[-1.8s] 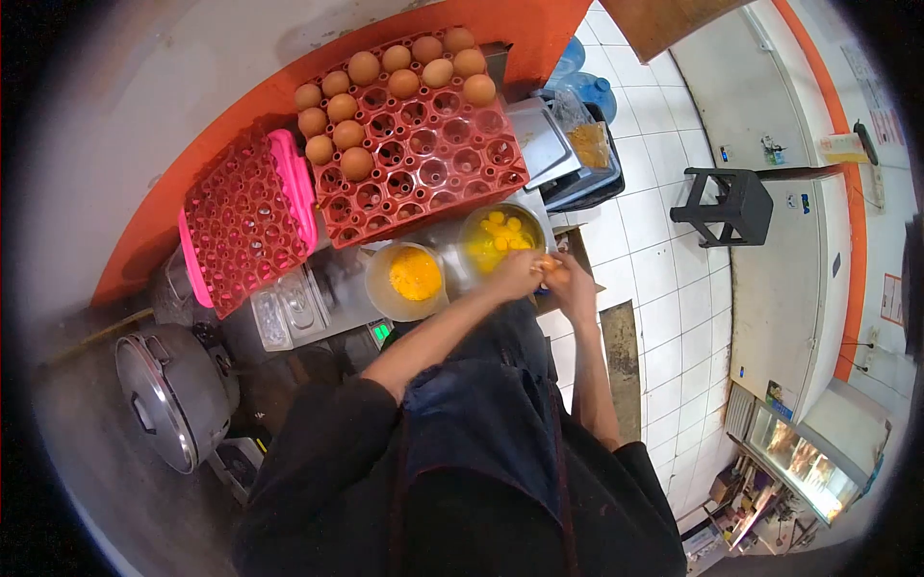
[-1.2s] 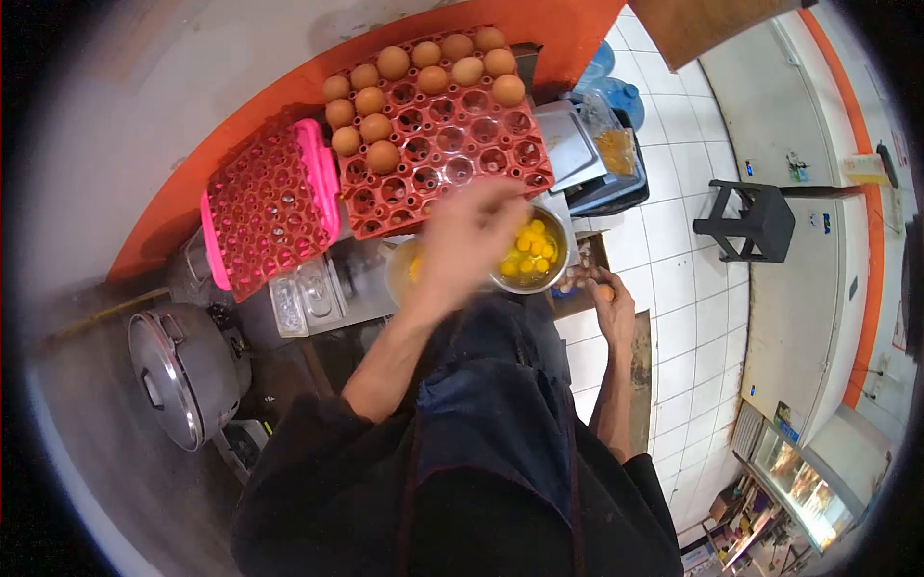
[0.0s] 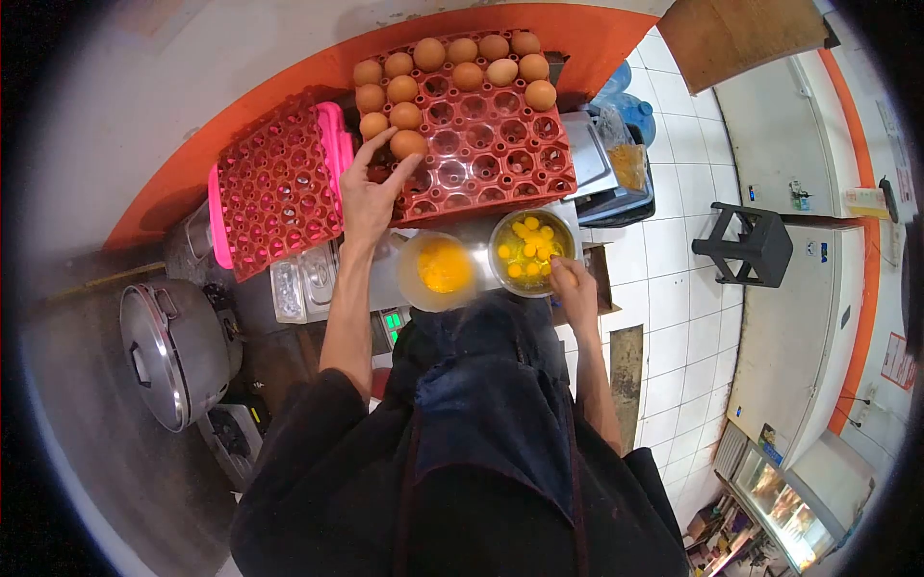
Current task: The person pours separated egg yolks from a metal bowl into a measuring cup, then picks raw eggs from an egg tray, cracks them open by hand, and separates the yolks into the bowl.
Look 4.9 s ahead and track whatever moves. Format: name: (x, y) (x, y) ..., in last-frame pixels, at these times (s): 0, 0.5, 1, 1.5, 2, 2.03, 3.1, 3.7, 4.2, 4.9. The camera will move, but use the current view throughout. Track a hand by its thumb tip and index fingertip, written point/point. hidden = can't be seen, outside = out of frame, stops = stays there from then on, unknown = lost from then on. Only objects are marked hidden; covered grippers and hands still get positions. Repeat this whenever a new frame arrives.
brown egg: (562, 271) (579, 253) (572, 253) (552, 252) (543, 249) (543, 250) hidden hidden hidden hidden
brown egg: (409, 146) (532, 250) (534, 252) (531, 249) (524, 247) (524, 248) (558, 271) (521, 247) (533, 248) (534, 247)
brown egg: (540, 95) (540, 95) (540, 95) (540, 95) (540, 95) (540, 95) (540, 95) (540, 94) (605, 230) (561, 253)
left hand: (417, 159)/(396, 131) (523, 232)/(545, 228) (528, 228)/(545, 232) (555, 266)/(558, 240) (539, 259)/(543, 238) (538, 259)/(542, 238) (581, 288)/(572, 264) (536, 234)/(537, 246) (529, 221)/(546, 233) (556, 262)/(561, 237)
right hand: (554, 265)/(554, 260) (585, 254)/(590, 233) (573, 251)/(586, 231) (567, 243)/(553, 245) (548, 269)/(551, 245) (549, 268)/(551, 243) (627, 282)/(642, 274) (525, 97)/(541, 74) (601, 234)/(613, 218) (578, 246)/(569, 245)

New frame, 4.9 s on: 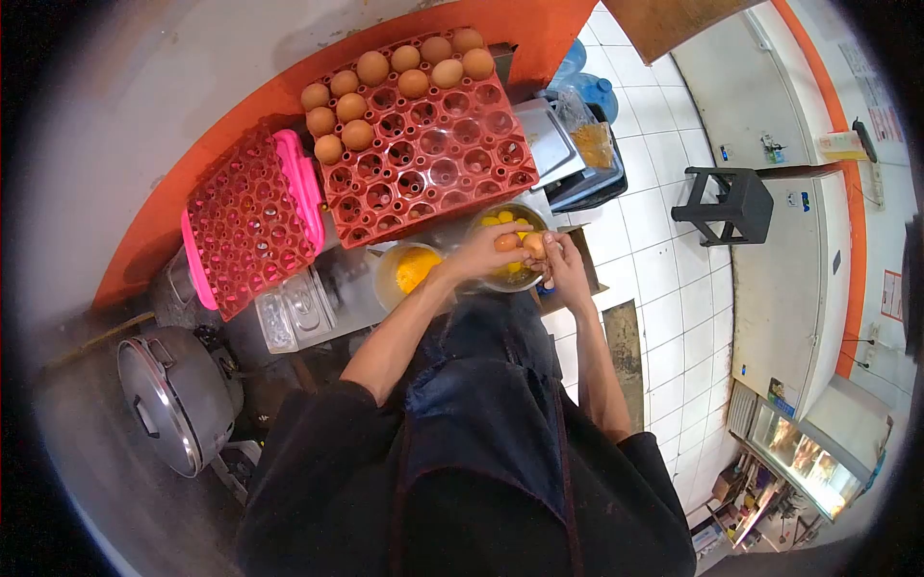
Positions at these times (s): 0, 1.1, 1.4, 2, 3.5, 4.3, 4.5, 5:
brown egg: (478, 63) (478, 63) (478, 63) (478, 63) (542, 244) (530, 247) stops
left hand: (529, 254)/(532, 228) (504, 246)/(505, 229) (520, 252)/(516, 239) (533, 250)/(522, 242) (501, 227)/(519, 238) (529, 260)/(529, 237) (527, 258)/(523, 236) (514, 255)/(514, 237)
right hand: (550, 236)/(542, 235) (532, 253)/(526, 233) (533, 243)/(530, 233) (575, 195)/(589, 170) (537, 250)/(546, 232) (542, 244)/(534, 240) (530, 258)/(535, 239) (528, 265)/(527, 243)

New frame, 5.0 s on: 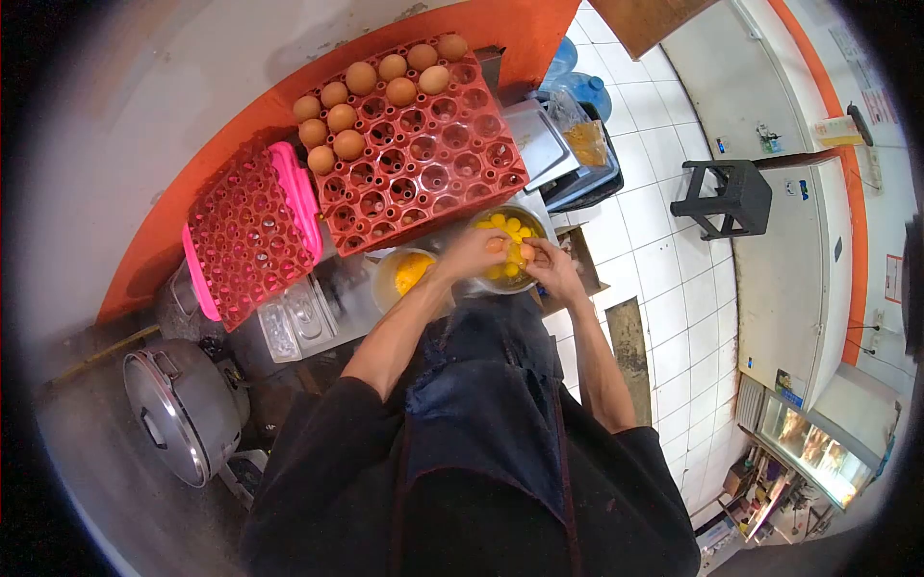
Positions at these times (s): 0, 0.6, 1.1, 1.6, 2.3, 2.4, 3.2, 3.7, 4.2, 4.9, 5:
brown egg: (494, 247) (509, 252) (523, 257) (506, 251) (483, 243) (490, 241) (500, 242) (494, 244) (499, 244) (515, 254) (517, 255)
brown egg: (348, 144) (348, 144) (348, 144) (349, 146) (560, 188) (566, 221) (534, 242) (520, 243) stops
left hand: (509, 256)/(509, 239) (529, 260)/(525, 237) (547, 267)/(535, 250) (498, 248)/(504, 236) (473, 219)/(495, 225) (478, 216)/(500, 222) (503, 226)/(509, 230) (521, 261)/(521, 236) (514, 258)/(511, 233) (502, 257)/(506, 235) (512, 258)/(514, 235)
right hand: (524, 266)/(523, 245) (539, 254)/(533, 242) (615, 241)/(624, 233) (347, 163)/(327, 132) (545, 193)/(568, 171) (553, 226)/(572, 204) (540, 238)/(540, 230) (526, 252)/(526, 236) stops

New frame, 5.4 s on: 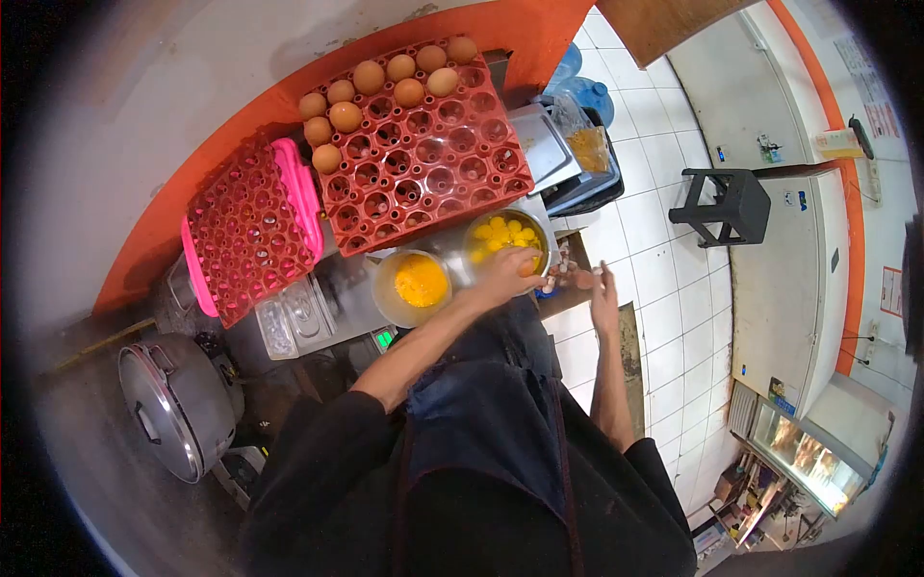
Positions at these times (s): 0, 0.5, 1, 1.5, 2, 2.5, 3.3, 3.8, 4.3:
brown egg: (527, 265) (522, 259) (516, 253) (511, 247) (510, 247) (501, 248) (500, 253) (496, 252) hidden
brown egg: (326, 159) (326, 159) (327, 155) (542, 241) (533, 243) (525, 251) (516, 252) stops
left hand: (544, 281)/(539, 252) (517, 257)/(510, 236) (493, 250)/(501, 236) (502, 224)/(519, 228) (501, 222)/(521, 230) (526, 262)/(525, 244) (512, 263)/(508, 243) (512, 263)/(506, 245) (504, 254)/(500, 241)
right hand: (596, 270)/(599, 260) (367, 175)/(357, 130) (319, 169)/(323, 139) (533, 248)/(549, 229) (532, 244)/(539, 228) (532, 249)/(528, 238) (516, 264)/(521, 244) (515, 265)/(518, 245) (525, 271)/(520, 242)

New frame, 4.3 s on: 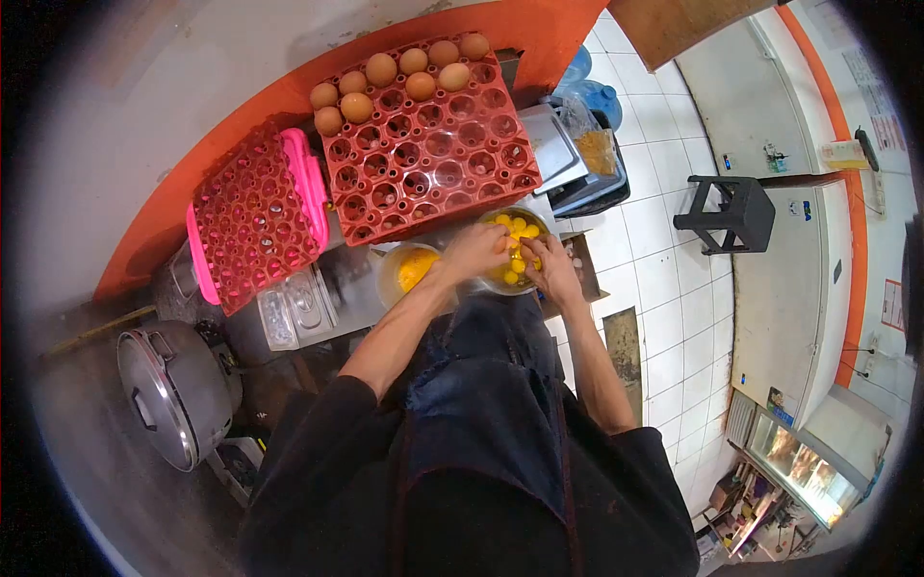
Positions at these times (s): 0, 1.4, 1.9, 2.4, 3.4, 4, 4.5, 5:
brown egg: hidden (537, 281) (486, 254) (478, 251) (483, 248) (505, 249) stops
brown egg: (521, 248) (577, 280) hidden hidden hidden hidden hidden hidden
pale brown egg: (453, 76) (453, 76) (453, 76) (453, 76) (528, 149) (533, 241) (534, 251) (524, 253)
left hand: (510, 251)/(506, 238) (551, 293)/(549, 266) (506, 246)/(506, 246) (495, 243)/(495, 239) (487, 227)/(496, 233) (493, 224)/(517, 236) (530, 264)/(529, 241) (522, 267)/(518, 248)
right hand: (530, 269)/(526, 240) (591, 283)/(586, 279) (486, 124)/(497, 85) (443, 94)/(445, 71) (554, 137)/(534, 121) (522, 239)/(532, 222) (546, 241)/(536, 248) (528, 264)/(529, 246)

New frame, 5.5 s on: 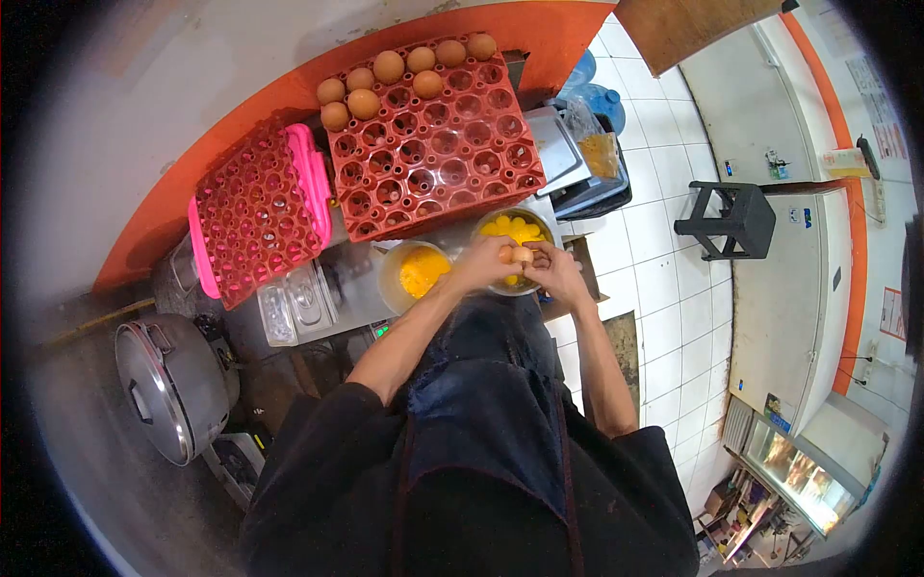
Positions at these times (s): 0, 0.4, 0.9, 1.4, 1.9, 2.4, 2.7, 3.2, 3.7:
brown egg: (507, 254) (499, 252) hidden hidden hidden (494, 248) (495, 250) (532, 261) (531, 277)
pale brown egg: (523, 255) (521, 251) (522, 252) (525, 254) (532, 255) (535, 258) (537, 260) (561, 262) hidden
left hand: (520, 270)/(516, 247) (509, 262)/(510, 240) (497, 260)/(498, 245) (500, 257)/(502, 243) (511, 260)/(509, 241) (513, 263)/(508, 247) (515, 263)/(513, 251) (556, 277)/(549, 262) (551, 293)/(544, 271)
right hand: (524, 267)/(525, 248) (534, 264)/(532, 241) (536, 263)/(540, 244) (535, 267)/(540, 248) (542, 268)/(547, 250) (543, 270)/(550, 251) (545, 270)/(552, 252) (561, 270)/(564, 250) (626, 281)/(635, 268)

